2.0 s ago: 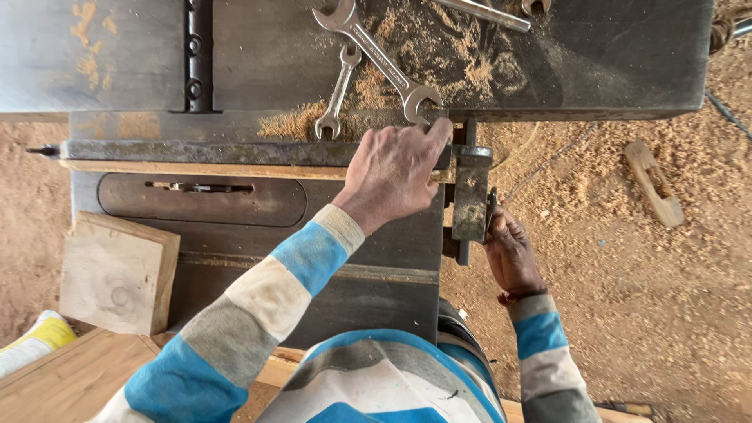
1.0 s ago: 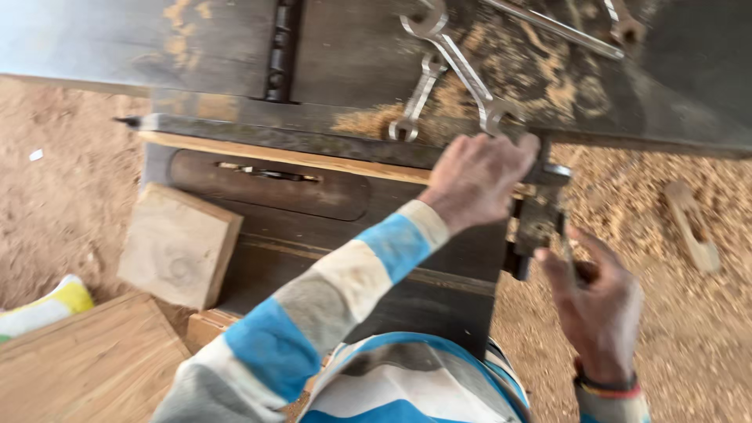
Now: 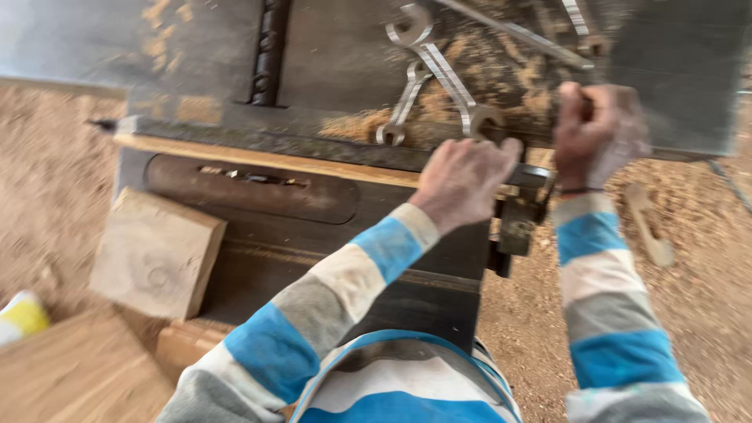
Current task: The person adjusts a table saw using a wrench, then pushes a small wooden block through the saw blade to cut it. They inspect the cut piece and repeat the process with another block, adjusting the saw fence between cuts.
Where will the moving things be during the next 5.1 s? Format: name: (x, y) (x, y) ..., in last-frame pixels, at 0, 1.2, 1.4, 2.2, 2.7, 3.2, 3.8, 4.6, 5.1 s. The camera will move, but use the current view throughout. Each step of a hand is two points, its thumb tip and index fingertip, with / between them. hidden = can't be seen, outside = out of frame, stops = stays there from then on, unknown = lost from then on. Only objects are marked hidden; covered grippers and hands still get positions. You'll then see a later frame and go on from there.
small dark open-end wrench: (549, 188) (527, 255) (523, 269) (521, 233) (523, 232) (522, 237) (538, 246) (539, 250) (569, 257)
left hand: (502, 179)/(503, 154) (481, 184)/(498, 156) (486, 178)/(512, 137) (484, 188)/(493, 150) (477, 188)/(493, 150) (478, 182)/(495, 145) (478, 177)/(495, 152) (488, 181)/(494, 157) (490, 179)/(498, 160)
right hand: (579, 92)/(578, 102) (529, 264)/(523, 267) (532, 268)/(525, 271) (536, 224)/(526, 231) (541, 230)/(518, 221) (537, 239)/(510, 242) (553, 240)/(536, 267) (554, 238)/(559, 268) (572, 257)/(556, 257)

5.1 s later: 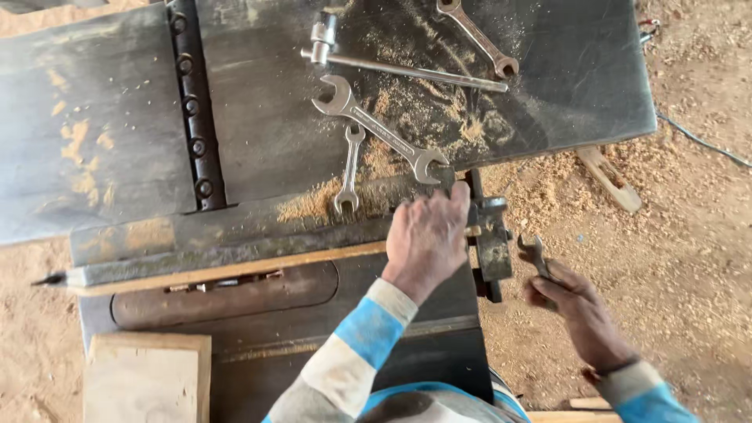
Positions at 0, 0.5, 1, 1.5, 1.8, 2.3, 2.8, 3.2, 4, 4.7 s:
small dark open-end wrench: (542, 270) (512, 251) (513, 258) (513, 251) (512, 249) (508, 242) (513, 247) (516, 238) (446, 96) (446, 96)
large silver open-end wrench: (382, 130) (382, 130) (382, 130) (382, 130) (382, 130) (382, 130) (382, 130) (382, 130) (382, 130) (398, 124)
left hand: (449, 223)/(451, 205) (444, 230)/(449, 193) (444, 231)/(450, 197) (451, 236)/(455, 194) (456, 237)/(461, 188) (463, 232)/(468, 187) (452, 226)/(457, 198) (454, 231)/(456, 205) (474, 228)/(476, 191) (483, 232)/(464, 184)
right hand: (545, 271)/(530, 272) (520, 256)/(502, 248) (515, 250)/(493, 252) (513, 245)/(495, 248) (513, 241)/(487, 240) (511, 241)/(492, 227) (515, 245)/(496, 237) (521, 241)/(517, 235) (445, 122)/(458, 89) (412, 147)/(415, 129)

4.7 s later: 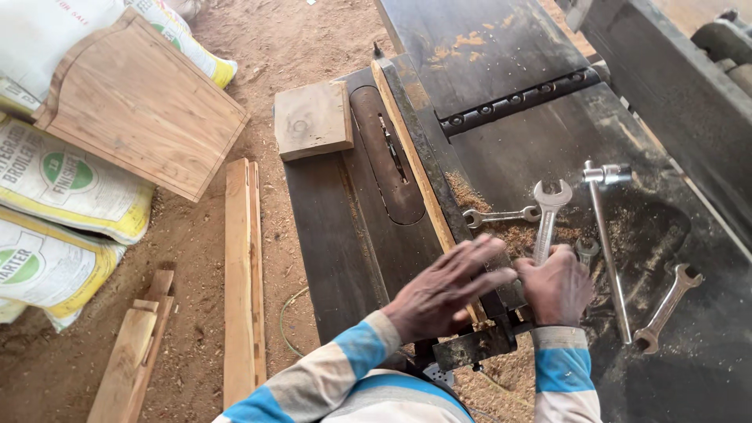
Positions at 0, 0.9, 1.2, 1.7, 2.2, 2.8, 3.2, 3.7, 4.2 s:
large silver open-end wrench: (543, 241) (363, 16) (398, 43) (401, 46) (521, 176) (480, 177) (377, 186) (404, 190) (473, 178)
square wooden block with a knot: (313, 120) (313, 120) (313, 120) (313, 120) (313, 120) (323, 103) (301, 135) (320, 157) (305, 112)
left hand: (465, 314)/(511, 270) (437, 253)/(430, 208) (437, 249)/(429, 204) (437, 245)/(430, 203) (317, 127)/(266, 132) (324, 138)/(298, 136) (302, 163)/(296, 173) (303, 185)/(329, 191) (322, 164)/(318, 157)
right hand: (524, 262)/(541, 264) (382, 10)/(374, 14) (415, 24)/(400, 36) (418, 34)/(413, 42) (524, 200)/(517, 211) (453, 211)/(456, 195) (380, 205)/(381, 168) (397, 221)/(416, 175) (454, 210)/(486, 169)

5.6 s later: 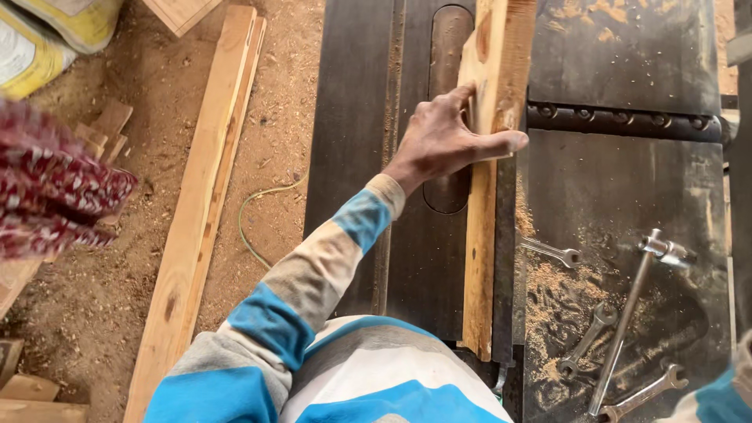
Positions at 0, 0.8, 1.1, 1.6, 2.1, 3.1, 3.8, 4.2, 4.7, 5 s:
large silver open-end wrench: hidden (535, 196) (545, 215) (554, 236) stops
square wooden block with a knot: (498, 61) (433, 36) (410, 27) (400, 40) (418, 89) (420, 116) (421, 119) (423, 119) (405, 96) (404, 74)
right hand: (590, 182)/(627, 114) (536, 228)/(556, 204) (536, 239)/(558, 230) (584, 221)/(597, 221) (394, 100)/(446, 93) (390, 127)/(440, 114) (393, 135)/(442, 126) (395, 135)/(444, 125) (387, 130)/(431, 116) (378, 107)/(416, 91)

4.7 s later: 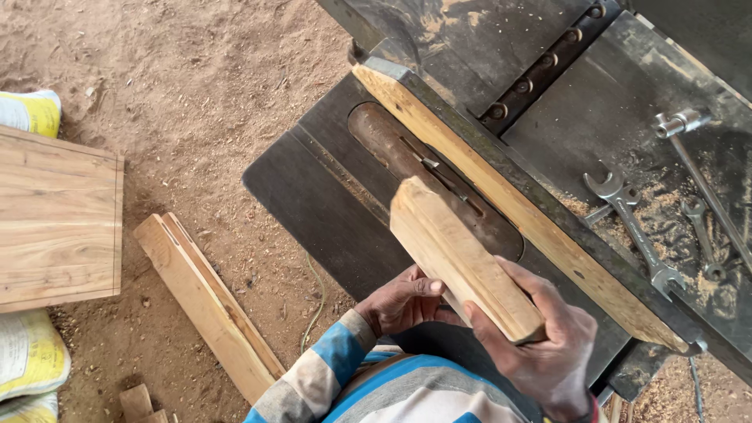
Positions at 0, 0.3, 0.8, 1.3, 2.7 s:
square wooden block with a knot: (463, 258) (446, 240) (445, 219) (430, 248) (467, 237)
left hand: (440, 282)/(461, 262) (429, 269)/(458, 257) (422, 270)/(440, 259) (405, 290)/(415, 269) (481, 277)/(479, 256)
right hand: (482, 304)/(509, 261) (455, 292)/(470, 248) (443, 282)/(443, 264) (464, 275)/(449, 266) (526, 248)/(484, 245)

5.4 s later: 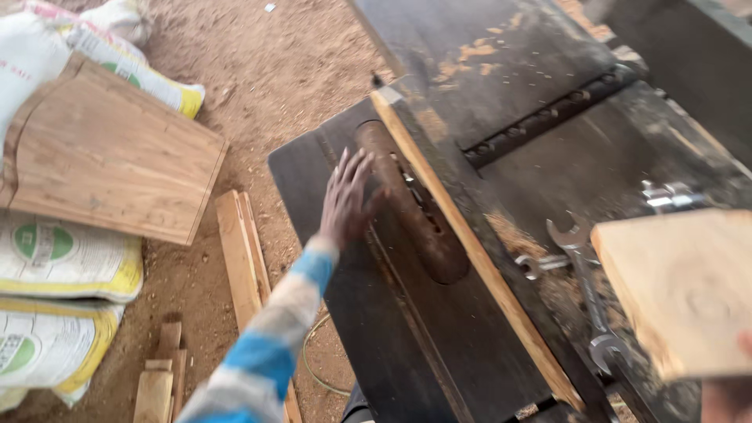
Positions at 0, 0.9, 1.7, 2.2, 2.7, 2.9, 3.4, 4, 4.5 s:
square wooden block with a knot: (681, 291) (455, 45) (455, 61) (701, 232) outside outside outside (414, 310) (409, 220)
left hand: (389, 188)/(370, 151) (404, 161)/(387, 129) (408, 160)/(390, 127) (440, 169)/(419, 125) (551, 396)/(596, 371) (553, 402)/(592, 378) outside/(670, 393) (360, 282)/(379, 262) (366, 198)/(372, 197)
right hand: outside/(751, 285) (466, 43)/(467, 43) (467, 61)/(470, 59) outside outside outside outside (415, 361)/(439, 333) (401, 276)/(470, 260)

